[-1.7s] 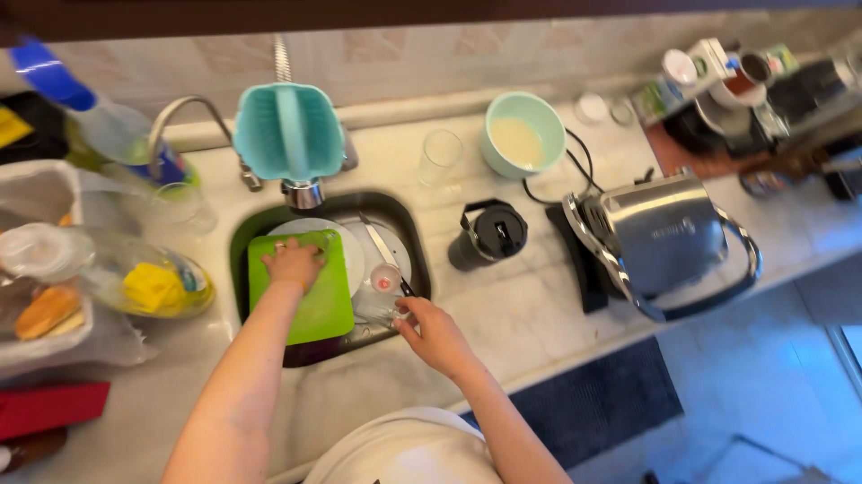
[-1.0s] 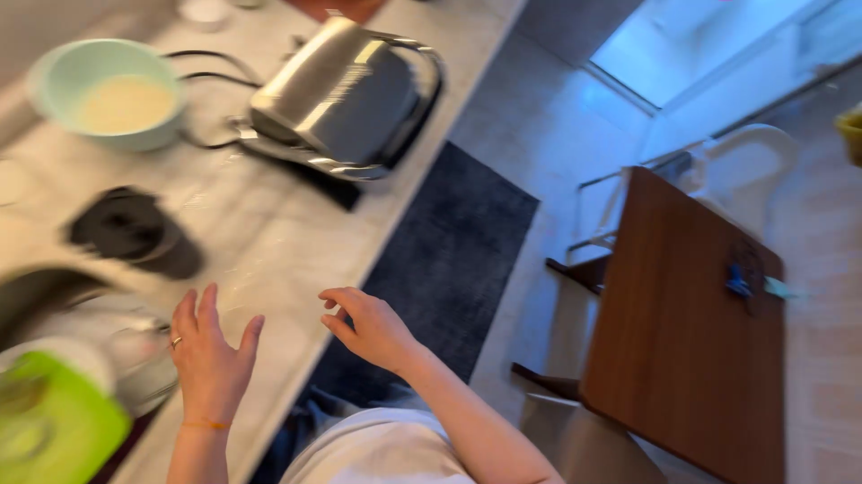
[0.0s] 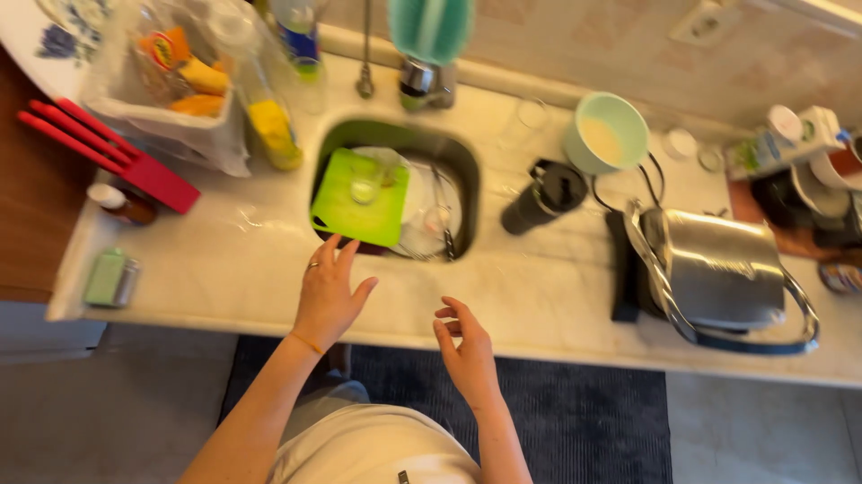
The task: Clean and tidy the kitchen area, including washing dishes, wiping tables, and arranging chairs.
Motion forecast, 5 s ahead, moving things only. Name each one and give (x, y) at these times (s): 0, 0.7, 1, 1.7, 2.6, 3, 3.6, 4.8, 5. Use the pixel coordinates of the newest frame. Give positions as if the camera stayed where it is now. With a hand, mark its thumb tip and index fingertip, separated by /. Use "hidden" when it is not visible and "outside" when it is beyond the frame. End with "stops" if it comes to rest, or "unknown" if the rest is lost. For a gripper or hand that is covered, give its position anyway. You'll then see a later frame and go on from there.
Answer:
clear glass bottle: (263, 101) (272, 88) (274, 123) (363, 149) (405, 180) (377, 212) (297, 210) (267, 221) (263, 211)
clear plastic bottle cap: (232, 27) (232, 27) (284, 49) (389, 93) (459, 141) (427, 160) (331, 103) (179, 66) (179, 66)
yellow cleaning cloth: (273, 129) (280, 121) (289, 154) (360, 187) (389, 208) (359, 232) (291, 238) (343, 217) (358, 214)
left hand: (374, 281)/(355, 242) (308, 116)/(239, 79) (307, 159)/(259, 111) (373, 200)/(357, 134) (392, 231)/(400, 170) (364, 248)/(369, 190) (312, 246)/(280, 191) (297, 237)/(308, 217) (305, 230)/(311, 212)
right hand: (436, 324)/(443, 300) (291, 118)/(303, 82) (226, 75)/(300, 83) (377, 77)/(403, 84) (432, 145)/(452, 130) (412, 178)/(423, 131) (310, 117)/(311, 66) (389, 209)/(375, 209) (390, 213)/(379, 213)

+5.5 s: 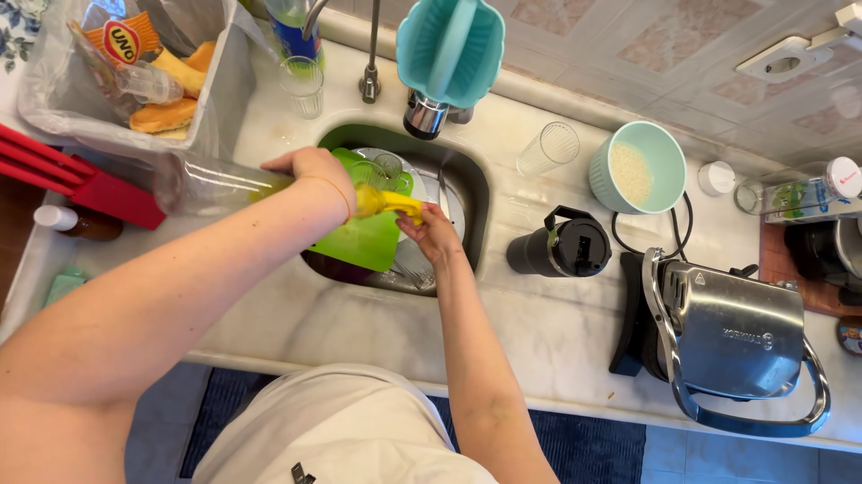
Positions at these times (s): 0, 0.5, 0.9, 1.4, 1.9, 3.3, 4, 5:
clear glass bottle: (249, 188) (269, 145) (252, 139) (211, 114) (274, 104) (205, 186) stops
yellow cleaning cloth: (384, 203) (419, 202) (407, 206) (413, 193) (466, 177) (398, 185) (419, 202) (430, 192)
left hand: (321, 197)/(308, 179) (342, 177)/(335, 155) (331, 174)/(326, 153) (302, 162)/(296, 131) (355, 157)/(355, 128) (254, 219)/(181, 185) (413, 206)/(404, 155) (420, 180)/(433, 162)
right hand: (419, 207)/(415, 204) (466, 195)/(465, 189) (407, 201)/(400, 201) (445, 191)/(452, 190) (479, 159)/(486, 164) (400, 168)/(409, 168) (417, 168)/(411, 169) (440, 192)/(473, 171)

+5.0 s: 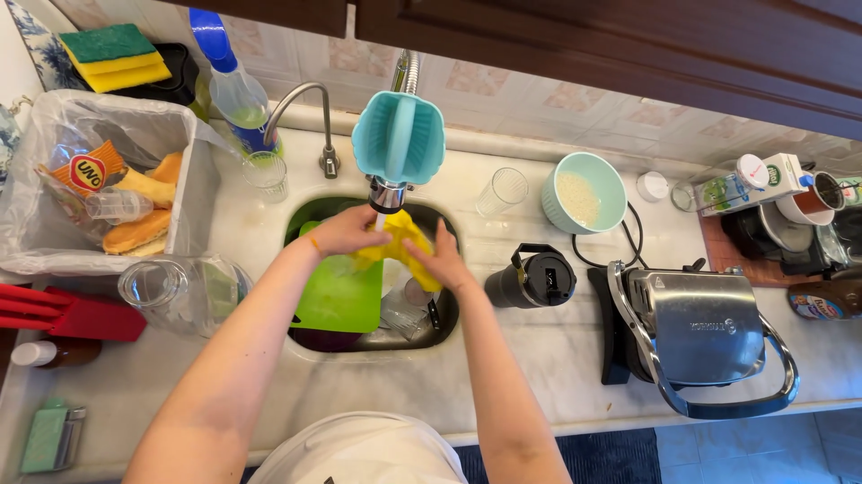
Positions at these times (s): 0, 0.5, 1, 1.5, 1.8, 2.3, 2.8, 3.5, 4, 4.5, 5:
yellow cleaning cloth: (400, 245) (390, 247) (360, 256) (372, 246) (392, 256) (375, 252) (332, 237) (370, 249) (379, 222) (369, 247) (385, 258)
left hand: (388, 237)/(398, 218) (390, 229)/(386, 219) (356, 219)/(362, 233) (368, 218)/(361, 209) (410, 245)/(395, 232) (391, 225)/(385, 210) (332, 258)/(306, 220) (385, 252)/(387, 249) (357, 202)/(393, 187) (393, 245)/(384, 256) (383, 242)/(383, 239)
right hand: (410, 243)/(437, 217) (402, 235)/(404, 225) (365, 222)/(360, 221) (407, 239)/(401, 225) (420, 234)/(420, 231) (390, 243)/(398, 199) (352, 251)/(355, 226) (396, 208)/(389, 207) (362, 234)/(376, 213) (391, 227)/(382, 213) (367, 277)/(385, 283)

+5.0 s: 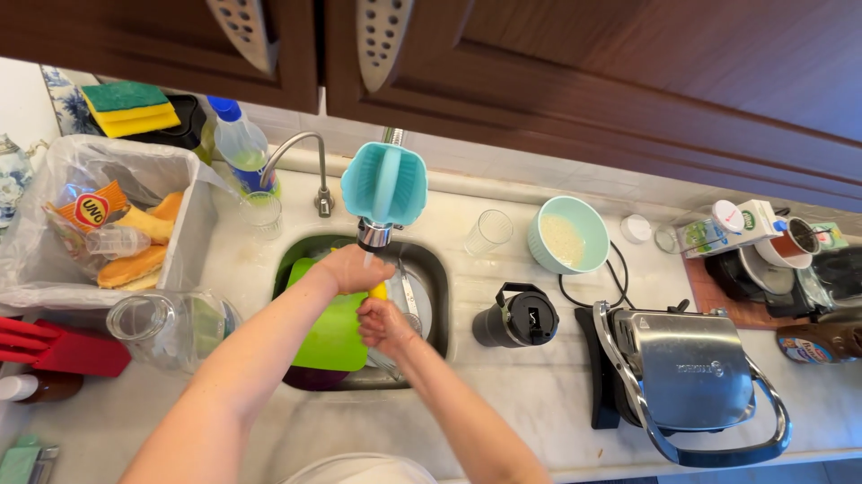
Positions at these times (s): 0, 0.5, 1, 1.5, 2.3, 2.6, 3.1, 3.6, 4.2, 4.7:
yellow cleaning cloth: (379, 292) (356, 301) (324, 329) (337, 339) outside outside outside outside outside outside
left hand: (377, 276)/(377, 274) (362, 293)/(353, 293) (323, 358)/(306, 334) (336, 362)/(333, 323) outside outside outside outside outside outside
right hand: (360, 311)/(378, 317) (351, 310)/(367, 323) (394, 226)/(393, 224) (341, 359)/(346, 310) outside outside outside outside outside outside

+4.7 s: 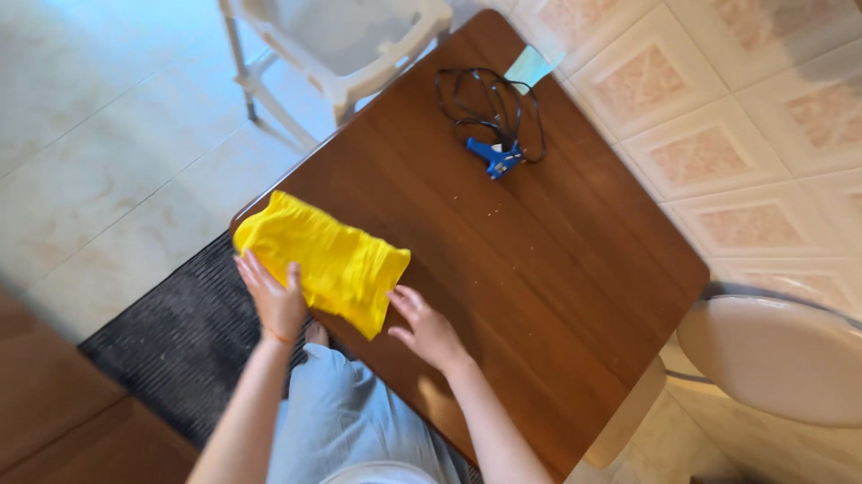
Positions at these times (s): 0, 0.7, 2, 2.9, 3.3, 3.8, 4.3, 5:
yellow cleaning cloth: (327, 262) (409, 134) (440, 174) (502, 131) (535, 184) (447, 190) (544, 202) (640, 254)
blue glue gun with black cord: (496, 157) (509, 167) (459, 44) stops
mint plastic scoop: (531, 67) (531, 67) (531, 67) (610, 200) (608, 175) (526, 115) stops
left hand: (293, 267)/(251, 248) (431, 110)/(415, 95) (463, 178)/(476, 167) (540, 131)/(541, 117) (549, 215)/(562, 219) (480, 237)/(483, 193) (590, 212)/(567, 178) (673, 282)/(694, 279)
right hand: (396, 325)/(392, 289) (484, 147)/(505, 117) (484, 48)/(502, 26) (635, 202)/(639, 195) (635, 171)/(635, 162) (539, 108)/(558, 76) (597, 348)/(611, 350) (596, 362)/(600, 359)

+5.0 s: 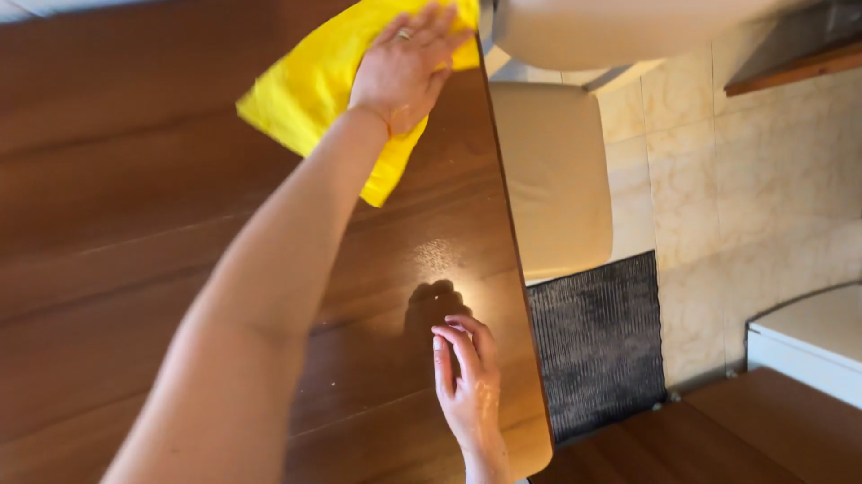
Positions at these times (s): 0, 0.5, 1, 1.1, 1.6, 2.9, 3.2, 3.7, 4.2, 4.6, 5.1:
yellow cleaning cloth: (353, 91) (376, 200) (9, 393) (6, 439) (343, 308) (70, 459) (47, 410) (255, 216) (507, 367) (305, 361) outside
left hand: (434, 67)/(452, 21) (405, 267)/(442, 264) (84, 404)/(110, 370) (80, 418)/(84, 384) (386, 281)/(378, 250) (94, 461)/(15, 426) (139, 397)/(9, 373) (309, 205)/(272, 156) (520, 400)/(545, 375) (295, 382)/(336, 407) outside
right hand: (439, 342)/(440, 332) (440, 385)/(442, 375) outside outside outside outside outside outside outside outside outside

